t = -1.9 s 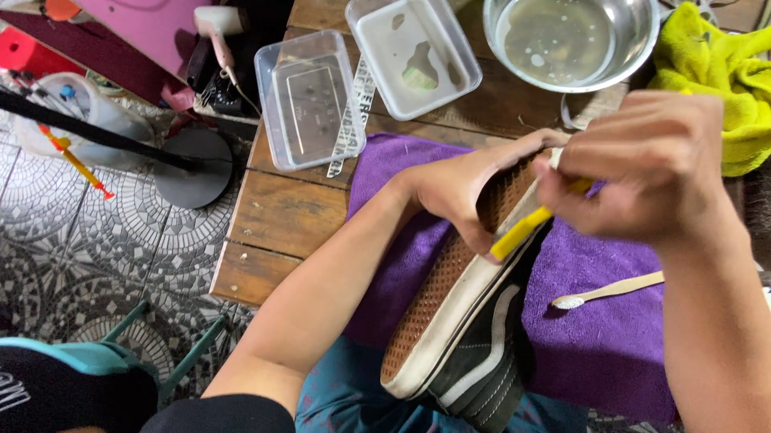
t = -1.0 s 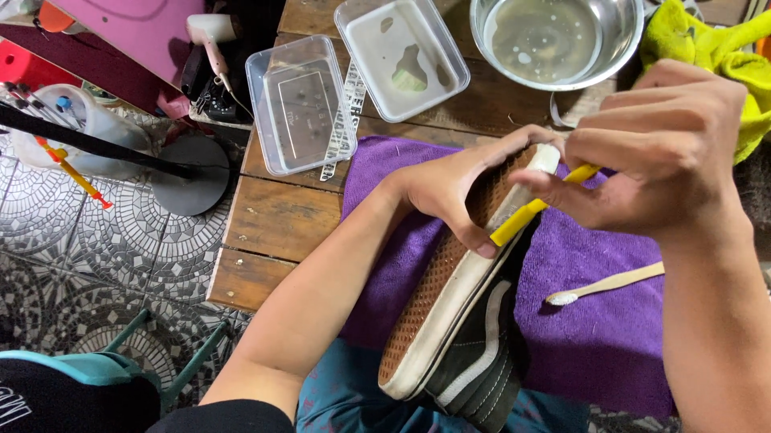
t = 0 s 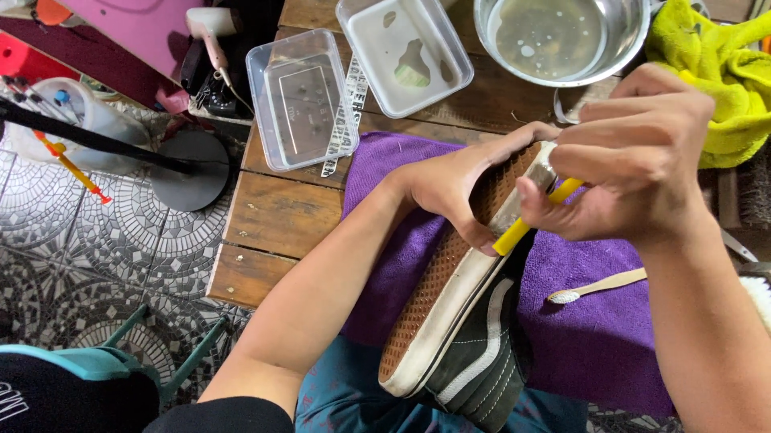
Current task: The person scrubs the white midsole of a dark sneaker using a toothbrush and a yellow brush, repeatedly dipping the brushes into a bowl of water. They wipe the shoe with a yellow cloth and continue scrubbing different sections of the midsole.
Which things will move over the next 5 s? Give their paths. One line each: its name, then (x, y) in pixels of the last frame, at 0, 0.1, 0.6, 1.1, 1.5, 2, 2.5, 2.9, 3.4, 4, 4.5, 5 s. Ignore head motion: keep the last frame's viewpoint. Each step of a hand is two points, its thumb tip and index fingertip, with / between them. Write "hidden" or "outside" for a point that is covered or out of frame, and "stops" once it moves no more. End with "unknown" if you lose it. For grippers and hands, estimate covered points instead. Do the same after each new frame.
yellow brush: (561, 192) (586, 144) (576, 147) (565, 173) (572, 162) (569, 158) (571, 167) (591, 187) (573, 219) (566, 193) (566, 198) (556, 196)
left hand: (499, 257)/(566, 141) (499, 255)/(563, 143) (500, 253)/(556, 130) (494, 261)/(554, 136) (497, 257)/(551, 128) (501, 262)/(557, 137) (504, 265)/(564, 141) (500, 267)/(566, 150) (498, 266)/(565, 149) (492, 252)/(560, 149) stops
right hand: (532, 149)/(601, 173) (545, 128)/(608, 156) (537, 127)/(591, 157) (529, 142)/(586, 179) (540, 128)/(597, 165) (519, 130)/(602, 174) (518, 140)/(593, 178) (551, 165)/(641, 203) (563, 221)/(551, 223) (561, 188)/(550, 190) (568, 181)/(551, 188) (565, 179)/(543, 188)

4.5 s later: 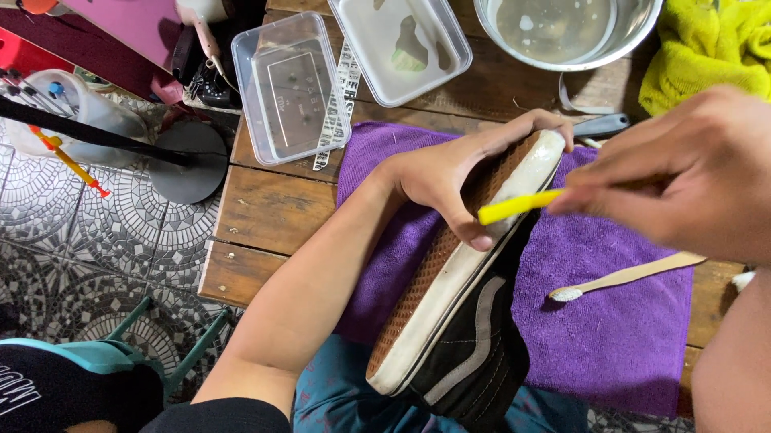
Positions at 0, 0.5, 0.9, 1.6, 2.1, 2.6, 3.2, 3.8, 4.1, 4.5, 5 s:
yellow brush: (572, 194) (562, 191) (593, 137) (557, 193) (562, 173) (564, 175) (593, 123) (548, 193) (565, 170) (593, 159) (567, 151)
left hand: (489, 250)/(568, 142) (488, 250)/(565, 139) (491, 246)/(564, 140) (488, 249)/(563, 138) (489, 246)/(564, 130) (486, 246)/(564, 135) (487, 239)/(561, 122) (489, 248)/(564, 138) (488, 247)/(566, 137) (496, 251)/(568, 139) (487, 247)/(561, 129)
right hand: (575, 175)/(556, 184) (572, 173)/(548, 183) (584, 146)/(563, 158) (550, 183)/(547, 183) (555, 175)/(553, 170) (567, 172)/(557, 169) (574, 130)/(574, 124) (545, 189)/(544, 182) (567, 161)/(548, 164) (558, 156)/(565, 159) (529, 108)/(589, 158)

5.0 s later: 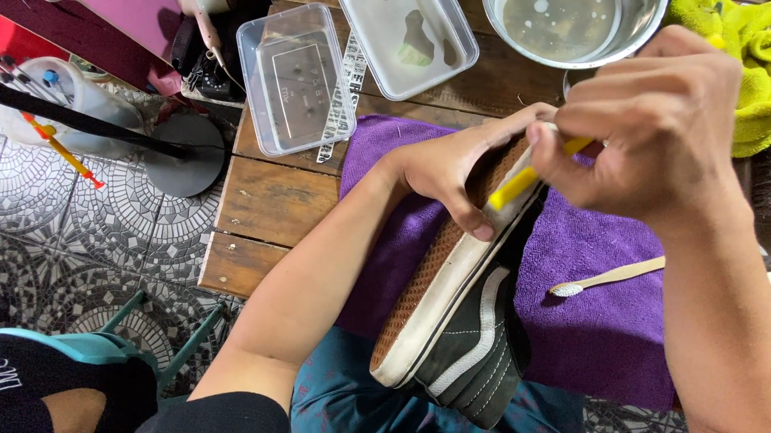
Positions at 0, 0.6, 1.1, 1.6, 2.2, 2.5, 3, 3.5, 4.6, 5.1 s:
yellow brush: (573, 147) (604, 114) (595, 123) (562, 176) (576, 146) (596, 117) (578, 142) (572, 148) (597, 121) (590, 128)
left hand: (491, 241)/(566, 125) (495, 241)/(570, 121) (492, 237)/(566, 117) (488, 245)/(565, 128) (493, 243)/(565, 121) (497, 242)/(569, 127) (492, 243)/(568, 123) (491, 242)/(548, 108) (495, 245)/(562, 114) (496, 245)/(562, 114)
right hand: (537, 103)/(595, 154) (585, 77)/(646, 128) (557, 94)/(614, 141) (540, 126)/(595, 173) (563, 109)/(615, 162) (564, 94)/(602, 140) (559, 111)/(608, 160) (550, 107)/(597, 156) (561, 94)/(609, 142) (561, 95)/(609, 147)

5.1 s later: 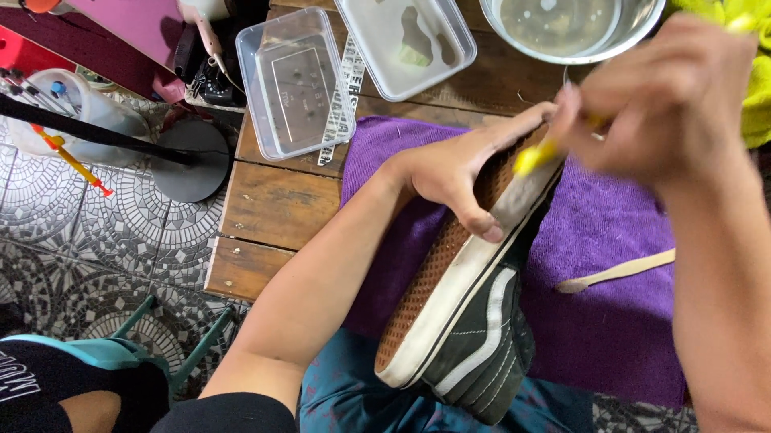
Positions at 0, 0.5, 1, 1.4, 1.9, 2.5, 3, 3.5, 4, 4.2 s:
yellow brush: (590, 124) (608, 113) (603, 124) (602, 112) (601, 116) (577, 158) (595, 117) (592, 120) (560, 178) (571, 152)
right hand: (560, 91)/(610, 142) (575, 90)/(607, 137) (566, 96)/(627, 147) (577, 90)/(609, 140) (568, 91)/(618, 142) (563, 98)/(620, 153) (568, 91)/(607, 141) (569, 94)/(617, 143) (563, 109)/(601, 161) (577, 96)/(619, 146)

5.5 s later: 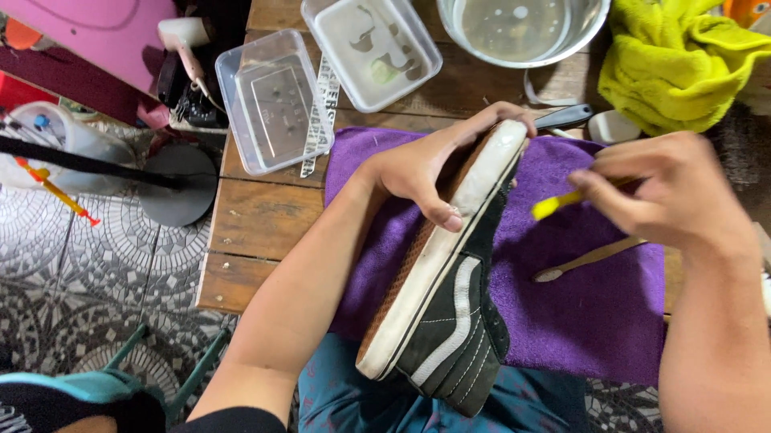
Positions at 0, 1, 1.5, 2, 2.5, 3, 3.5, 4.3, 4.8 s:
yellow brush: (581, 194) (575, 217) stops
yellow cloth: (675, 63) (675, 63) (651, 77) (736, 107) (720, 104) (619, 137) (603, 136) (544, 159) (534, 165)
left hand: (461, 233)/(533, 135) (460, 231)/(532, 132) (467, 236)/(537, 138) (470, 236)/(539, 140) (472, 239)/(542, 140) (475, 237)/(522, 93) (471, 234)/(519, 96) (473, 227)/(508, 171) (421, 176)/(512, 113)
right hand: (572, 174)/(605, 199) (707, 168)/(683, 150) (661, 113)/(698, 25) outside (748, 96)/outside (563, 136)/(591, 175) (539, 159)/(584, 201) (483, 228)/(463, 189) (464, 245)/(443, 206)

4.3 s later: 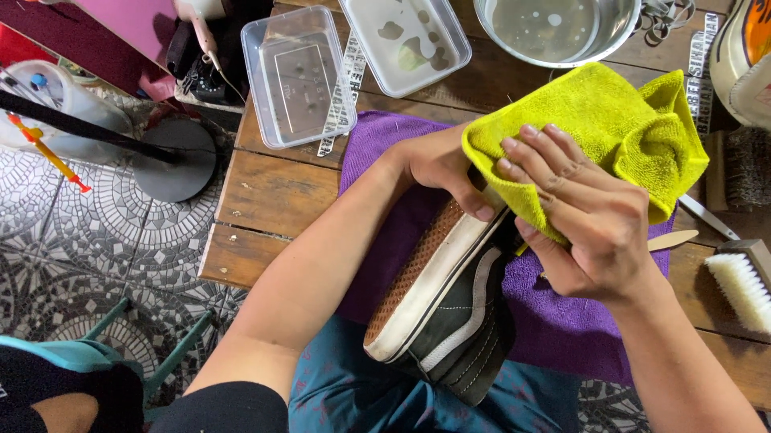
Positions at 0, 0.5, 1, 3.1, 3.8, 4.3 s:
yellow cloth: (590, 144) (578, 149) (580, 144) (650, 162) (569, 182) (695, 156)
left hand: (491, 216)/(531, 163) (444, 160)/(541, 107) (495, 181)/(538, 103) (517, 130)/(552, 121) (499, 128)/(545, 106) (519, 127)/(572, 119)
right hand: (514, 212)/(497, 171) (492, 228)/(475, 187) (535, 200)/(505, 171) outside (688, 220)/(623, 192) outside

